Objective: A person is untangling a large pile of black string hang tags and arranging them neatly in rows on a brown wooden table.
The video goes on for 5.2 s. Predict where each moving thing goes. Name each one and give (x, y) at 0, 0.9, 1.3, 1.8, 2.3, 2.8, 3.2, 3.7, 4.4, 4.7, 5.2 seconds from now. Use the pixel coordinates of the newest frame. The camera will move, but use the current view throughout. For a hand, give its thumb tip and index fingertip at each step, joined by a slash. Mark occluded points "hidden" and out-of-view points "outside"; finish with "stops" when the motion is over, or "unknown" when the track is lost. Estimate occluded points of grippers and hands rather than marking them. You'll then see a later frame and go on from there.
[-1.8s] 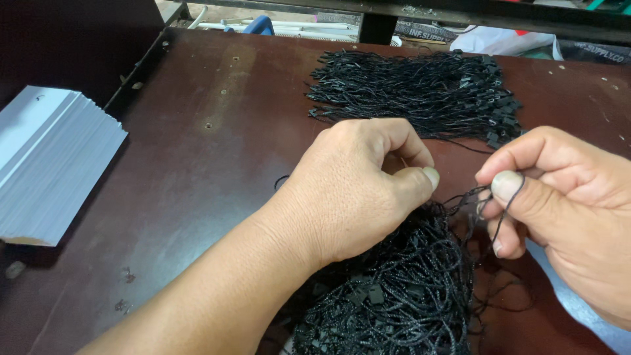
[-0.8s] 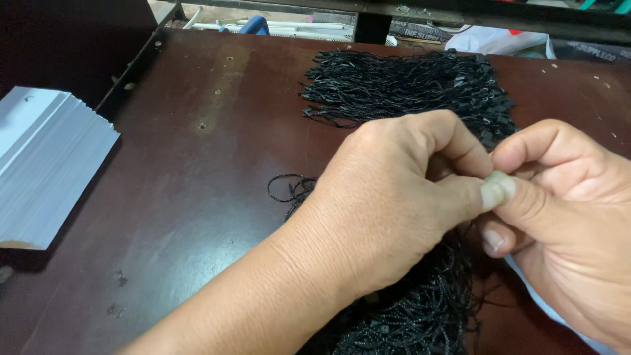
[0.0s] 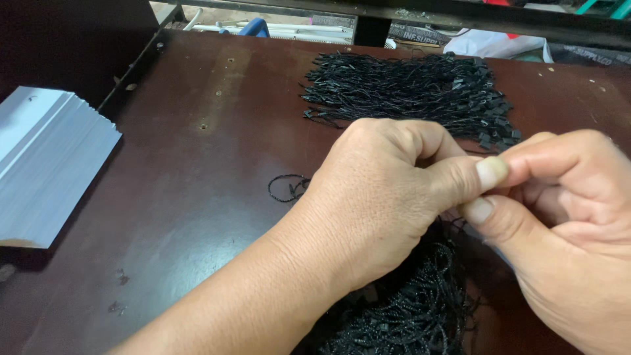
black string hang tag: hidden (501, 185) (501, 185) (441, 128) (436, 139) (439, 139) (434, 140) (420, 140) stops
left hand: (506, 168)/(472, 202) (515, 203)/(489, 184) (493, 197)/(483, 211) (406, 112)/(401, 120) (357, 105)/(344, 116) (349, 130)/(338, 151) (334, 123)/(324, 140) (338, 125)/(324, 133) (336, 122)/(324, 130) (316, 114)/(323, 121) (406, 188)/(375, 192)
right hand: (472, 201)/(505, 173) (514, 174)/(535, 163) (525, 147)/(529, 143) (519, 146)/(523, 145) (526, 148)/(530, 148) (536, 152)/(533, 158) (538, 149)/(530, 159) (509, 149)/(507, 162) (510, 144)/(509, 157) (530, 141)/(517, 153) (444, 226)/(443, 230)

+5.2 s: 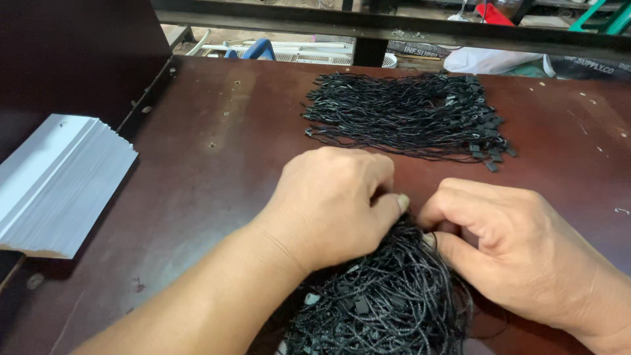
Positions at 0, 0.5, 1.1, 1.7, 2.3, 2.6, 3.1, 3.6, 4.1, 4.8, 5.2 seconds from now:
black string hang tag: hidden hidden (420, 216) hidden hidden hidden (450, 200) (449, 192) (447, 185) (445, 189) (458, 184)
left hand: (399, 200)/(370, 204) (392, 221)/(394, 220) (412, 197)/(393, 204) (444, 185)/(429, 204) (447, 171)/(445, 176) (470, 202)/(460, 187) (433, 217)/(423, 227) (487, 202)/(461, 193) (463, 197)/(447, 213) (448, 192)/(439, 212) (457, 200)/(433, 224)
right hand: (435, 236)/(434, 240) (427, 231)/(418, 232) (432, 229)/(429, 225) (432, 213)/(446, 198) (437, 215)/(425, 200) (453, 203)/(465, 188) (479, 177)/(491, 178) (472, 203)/(463, 199) (469, 187)/(468, 174) (463, 232)/(475, 181) (484, 163)/(477, 154)

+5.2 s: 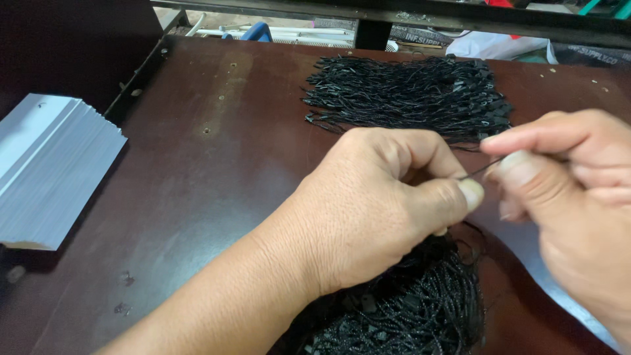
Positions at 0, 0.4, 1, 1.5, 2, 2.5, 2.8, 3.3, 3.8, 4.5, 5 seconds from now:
black string hang tag: (475, 173) (483, 178) (472, 161) (467, 153) (455, 130) (431, 122) (433, 129) (431, 140) (426, 158) (418, 152) (417, 151)
left hand: (478, 190)/(451, 216) (494, 189)/(478, 183) (457, 165)/(437, 190) (454, 165)/(428, 191) (412, 122)/(415, 131) (341, 97)/(328, 121) (342, 111)/(318, 142) (326, 132)/(322, 146) (334, 145)/(323, 155) (332, 134)/(325, 143) (330, 129)/(320, 130)
right hand: (502, 151)/(494, 141) (478, 191)/(485, 164) (498, 158)/(497, 154) (511, 153)/(499, 143) (527, 137)/(523, 125) (534, 136)/(535, 123) (543, 131)/(553, 127) (541, 145)/(541, 145) (522, 164)/(524, 164) (506, 155)/(516, 167) (508, 154)/(510, 155)

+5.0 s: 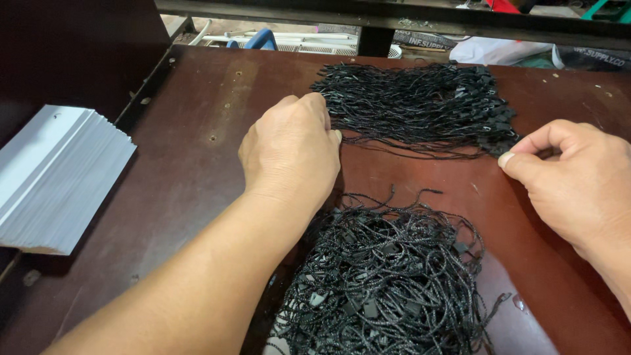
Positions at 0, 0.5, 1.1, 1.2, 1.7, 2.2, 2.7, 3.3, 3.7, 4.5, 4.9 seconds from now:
black string hang tag: hidden hidden (445, 248) (446, 248) (454, 237) (452, 234) (460, 217) (472, 191) (487, 191) (460, 175) (463, 157)
left hand: (333, 134)/(323, 136) (330, 120)/(320, 139) (346, 134)/(327, 155) (346, 134)/(328, 155) (345, 134)/(328, 155) (345, 128)/(328, 151) (482, 175)/(469, 174) (477, 210)/(463, 197) (488, 211)/(475, 223) (431, 185)/(431, 198) (433, 169)/(432, 170)
right hand: (510, 159)/(512, 159) (444, 243)/(445, 248) (459, 250)/(468, 244) (456, 248)/(471, 255) (464, 222)/(480, 240) (468, 230)/(461, 216) (464, 214)/(463, 206) (495, 181)/(483, 161) (503, 183)/(497, 165) (515, 155)/(498, 157) (526, 154)/(516, 142)

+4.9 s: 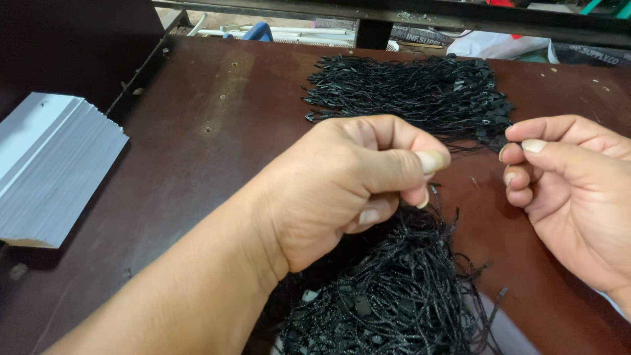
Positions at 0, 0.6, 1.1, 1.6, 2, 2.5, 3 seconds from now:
black string hang tag: (463, 150) (441, 163) (440, 145) (429, 137) (446, 154) (449, 145) (428, 157)
left hand: (434, 161)/(433, 161) (364, 182)/(375, 189) (389, 155)/(401, 161) (344, 121)/(341, 137) (378, 156)/(368, 173) (360, 145)/(364, 170) (334, 137)/(332, 150)
right hand: (526, 147)/(516, 135) (528, 150)/(528, 131) (542, 135)/(533, 127) (519, 148)/(526, 133) (524, 145)/(522, 132) (547, 140)/(554, 128) (523, 161)/(517, 156)

